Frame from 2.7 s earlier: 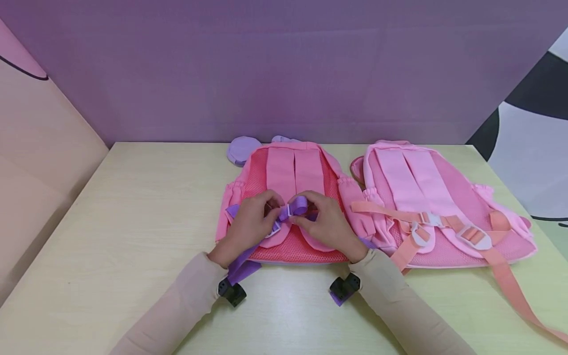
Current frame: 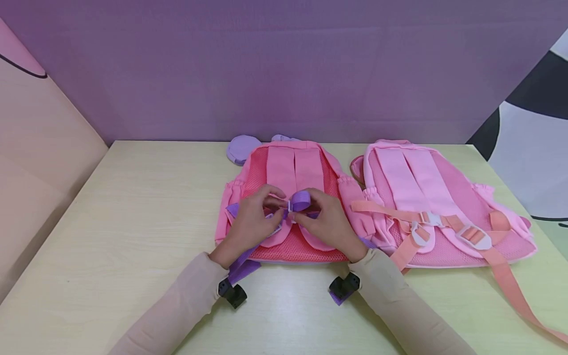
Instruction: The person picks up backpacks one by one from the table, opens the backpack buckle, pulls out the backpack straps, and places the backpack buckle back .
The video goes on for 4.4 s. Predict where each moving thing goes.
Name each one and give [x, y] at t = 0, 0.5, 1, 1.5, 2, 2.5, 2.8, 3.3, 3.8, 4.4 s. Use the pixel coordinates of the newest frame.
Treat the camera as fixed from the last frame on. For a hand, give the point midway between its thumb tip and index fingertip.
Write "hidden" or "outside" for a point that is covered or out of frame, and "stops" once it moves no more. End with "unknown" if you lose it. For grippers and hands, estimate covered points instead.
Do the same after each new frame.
purple backpack chest strap with white slider buckle: [297, 202] [299, 202] [299, 201] [299, 201] [301, 201] [302, 201] [301, 201] [302, 204] [305, 203] [311, 201]
right hand: [303, 207] [304, 207] [304, 206] [305, 202] [305, 201] [309, 199] [311, 197] [317, 191] [325, 184] [337, 177]

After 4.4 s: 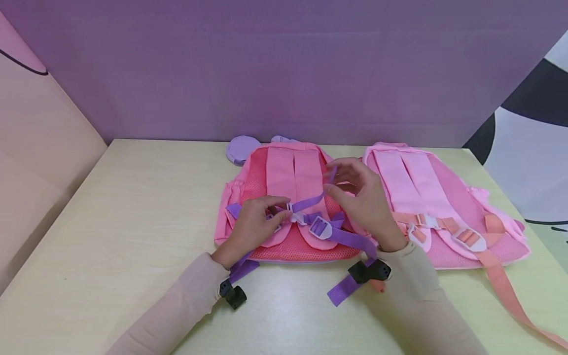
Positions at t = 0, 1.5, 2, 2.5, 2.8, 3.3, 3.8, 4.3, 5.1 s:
purple backpack chest strap with white slider buckle: [310, 202] [307, 208] [303, 208] [301, 208] stops
right hand: [336, 178] [328, 203] [311, 207] [302, 210] stops

